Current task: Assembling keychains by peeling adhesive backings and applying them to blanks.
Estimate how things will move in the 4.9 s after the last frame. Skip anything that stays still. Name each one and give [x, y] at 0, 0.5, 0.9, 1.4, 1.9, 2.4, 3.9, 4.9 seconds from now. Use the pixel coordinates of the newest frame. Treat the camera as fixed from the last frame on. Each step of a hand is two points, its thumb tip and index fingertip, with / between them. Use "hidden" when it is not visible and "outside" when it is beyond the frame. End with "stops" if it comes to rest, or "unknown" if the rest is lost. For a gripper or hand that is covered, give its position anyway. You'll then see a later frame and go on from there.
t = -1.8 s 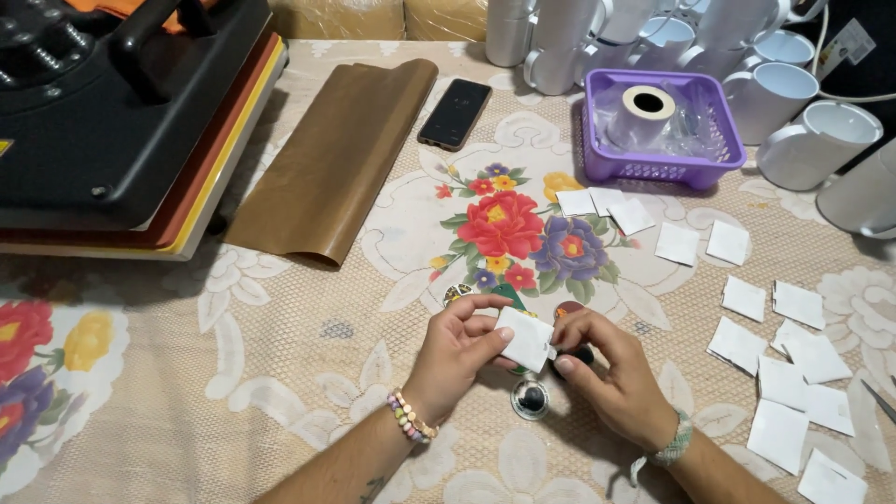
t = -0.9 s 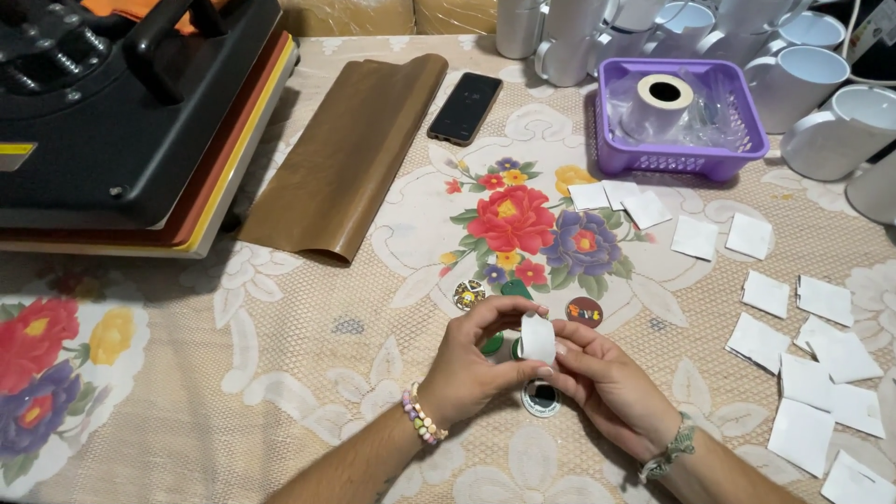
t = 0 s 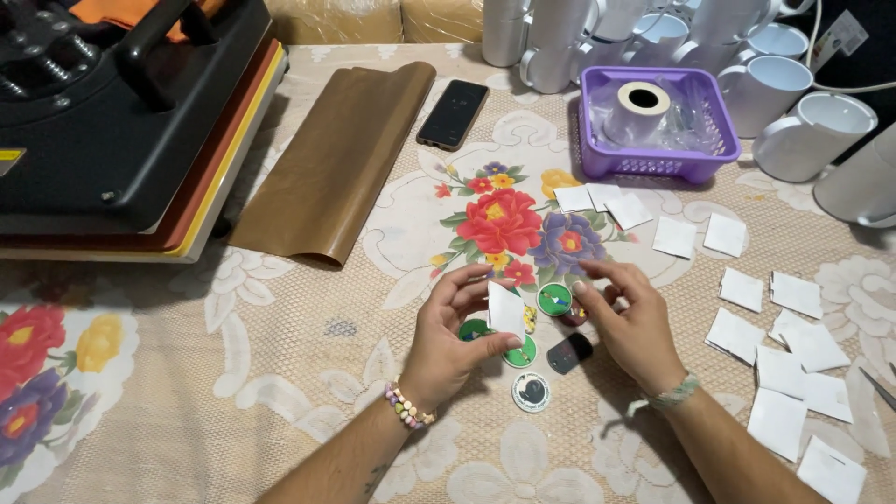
folded white paper wrapper: [505, 314] [529, 332] [544, 307] [890, 81] hidden hidden hidden hidden
folded white paper wrapper: [735, 337] [735, 337] [735, 337] [735, 337] [735, 337] [735, 337] [534, 349] [529, 344]
left hand: [524, 346]/[490, 268] [543, 369]/[518, 288] [517, 343]/[486, 255] [424, 262]/[430, 248] [422, 265]/[426, 251] [444, 283]/[437, 260] [522, 352]/[524, 319] [503, 312]/[513, 297]
right hand: [576, 288]/[577, 267] [552, 324]/[545, 332] [572, 317]/[562, 310] outside [839, 114]/[830, 112] [776, 295]/[775, 269] [561, 340]/[558, 318] [544, 349]/[530, 331]

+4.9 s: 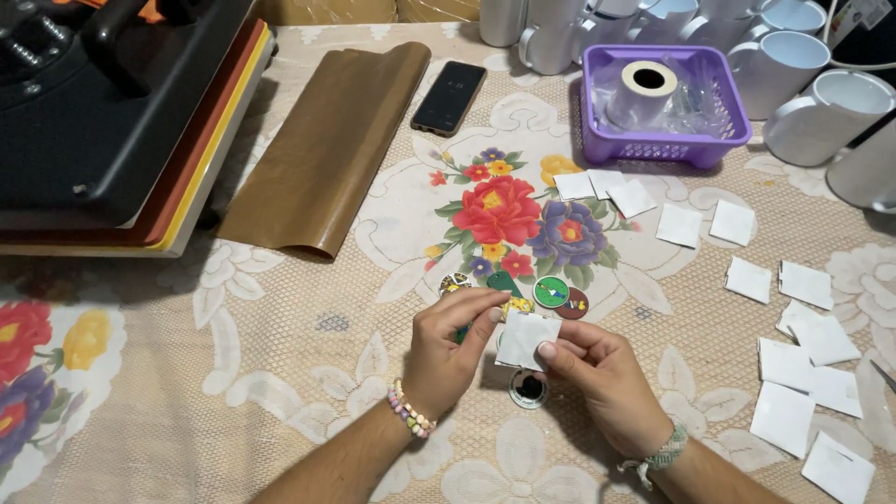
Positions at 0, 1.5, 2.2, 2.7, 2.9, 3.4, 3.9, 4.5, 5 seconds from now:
folded white paper wrapper: [528, 340] [515, 329] [534, 329] [532, 339] [520, 325] [515, 322] [550, 318] hidden hidden
black and white round keychain disc: hidden hidden hidden [542, 354] [548, 334] [602, 298] stops
left hand: [500, 312]/[510, 295] [507, 321]/[516, 319] [533, 348]/[529, 305] [539, 375]/[531, 300] [532, 368]/[518, 290] [526, 362]/[502, 281] [545, 388]/[521, 283] [516, 335]/[510, 291] [515, 329]/[513, 290]
right hand: [543, 348]/[528, 328] [544, 359]/[540, 346] [551, 335]/[536, 327] [554, 334]/[530, 326] [562, 330]/[541, 306] [611, 290]/[618, 277] [580, 321]/[574, 322] [886, 84]/[872, 81] [784, 171]/[779, 157]

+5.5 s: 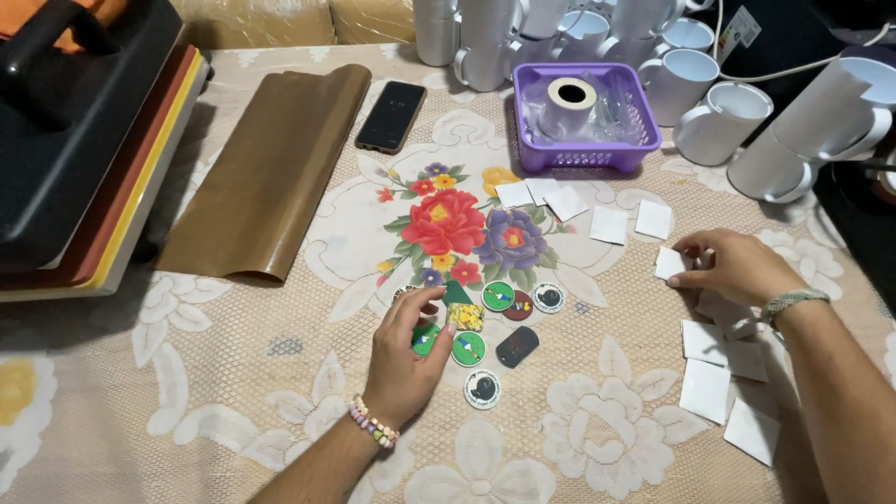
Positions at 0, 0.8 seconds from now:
folded white paper wrapper: [672, 265] [470, 320]
left hand: [450, 325]/[444, 290] [458, 329]/[459, 301]
right hand: [668, 282]/[678, 253] [501, 324]/[492, 312]

